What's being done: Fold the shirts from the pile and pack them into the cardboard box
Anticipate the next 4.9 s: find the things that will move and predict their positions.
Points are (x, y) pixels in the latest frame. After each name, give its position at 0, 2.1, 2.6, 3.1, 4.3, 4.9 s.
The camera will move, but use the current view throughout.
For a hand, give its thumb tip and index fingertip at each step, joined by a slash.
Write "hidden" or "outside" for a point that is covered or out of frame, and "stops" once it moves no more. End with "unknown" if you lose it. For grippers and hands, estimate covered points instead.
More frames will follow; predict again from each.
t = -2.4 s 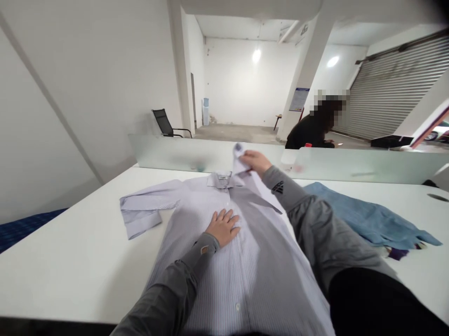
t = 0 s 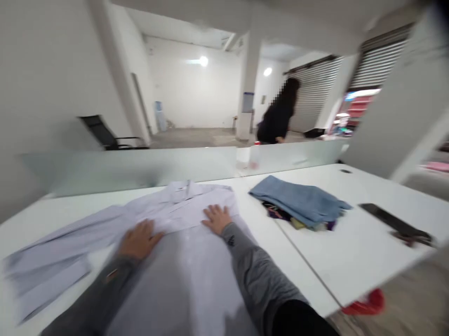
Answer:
lavender striped shirt: (188, 254) (190, 255) (183, 246) (187, 254) (191, 252) (193, 248)
left hand: (163, 232)/(156, 222) (148, 238)/(152, 231) unknown
right hand: (205, 221)/(206, 210) (215, 204)/(222, 193) (207, 229)/(204, 208) (220, 200)/(221, 196) unknown

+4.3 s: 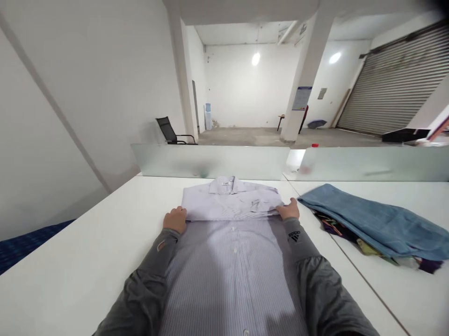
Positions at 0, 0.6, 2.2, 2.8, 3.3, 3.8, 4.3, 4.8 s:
lavender striped shirt: (232, 245) (233, 242) (226, 252) (236, 270) (237, 273) (237, 276) (249, 333) (246, 255)
left hand: (181, 217)/(185, 217) (203, 210)/(201, 200) (211, 273)/(217, 256) outside outside outside outside (149, 244)/(150, 225)

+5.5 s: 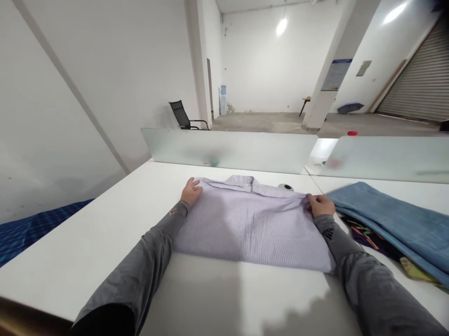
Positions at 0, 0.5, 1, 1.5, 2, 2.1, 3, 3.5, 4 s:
lavender striped shirt: (251, 222) (250, 224) (247, 220) (247, 252) (245, 264) (247, 265) (192, 256) (202, 251) (211, 262)
left hand: (202, 189)/(196, 180) (231, 209)/(233, 207) (226, 190)/(222, 182) (220, 214)/(220, 202) outside outside (130, 279)/(139, 281) (153, 255)/(141, 236) (173, 245)/(168, 234)
right hand: (306, 195)/(308, 200) (295, 186)/(296, 186) (265, 194)/(267, 186) (273, 239)/(276, 224) (300, 233)/(305, 227) (300, 233)/(306, 231) (202, 193)/(201, 188) (185, 234)/(179, 222) (224, 234)/(224, 220)

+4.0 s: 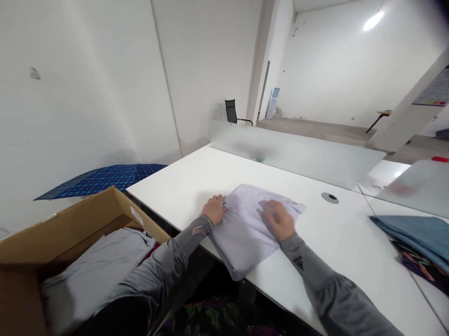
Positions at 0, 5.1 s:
lavender striped shirt: (251, 229) (127, 258)
blue checked shirt: (417, 235) (251, 214)
left hand: (226, 208)/(222, 200) (202, 168)/(203, 171)
right hand: (267, 212)/(267, 204) (302, 155)/(302, 151)

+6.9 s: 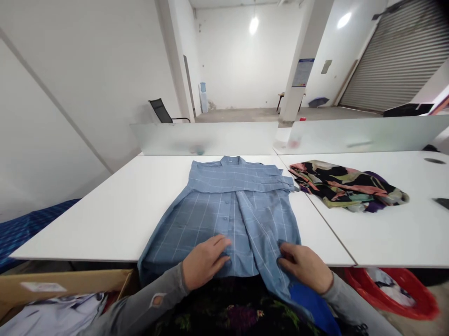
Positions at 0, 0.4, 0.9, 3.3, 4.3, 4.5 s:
blue checked shirt: (232, 217) (233, 219) (231, 221) (236, 207) stops
left hand: (227, 257)/(233, 247) (239, 244)/(256, 241) (237, 285)/(237, 286) (196, 196)/(197, 187) (198, 173)/(200, 169) (199, 174)/(200, 170)
right hand: (282, 259)/(284, 262) (262, 269)/(257, 268) (295, 239)/(296, 242) (309, 152)/(302, 153) (246, 164)/(244, 164) (248, 170)/(249, 170)

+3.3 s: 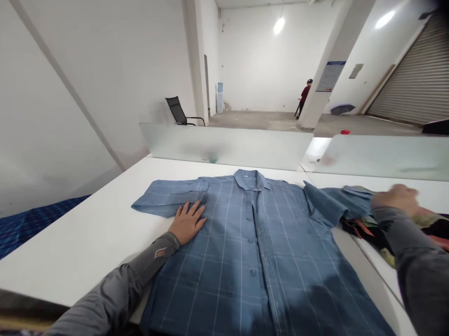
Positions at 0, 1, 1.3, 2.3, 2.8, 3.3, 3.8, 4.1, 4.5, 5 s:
blue checked shirt: (253, 243) (248, 234) (249, 239) (256, 263) (255, 280) (254, 274) (252, 247) (250, 242) (244, 237) (245, 237)
left hand: (204, 219)/(205, 207) (207, 187)/(210, 181) (209, 190)/(211, 184) outside (209, 330)/(217, 321) outside/(238, 332) (243, 259)/(247, 246) (242, 220)/(243, 213) (230, 198)/(234, 201) (241, 197)/(244, 199)
right hand: (361, 181)/(347, 179) (265, 181)/(263, 180) (269, 190)/(269, 189) outside outside outside (256, 206)/(250, 200) (251, 199)/(248, 193) (251, 199)/(249, 190) (246, 200)/(246, 192)

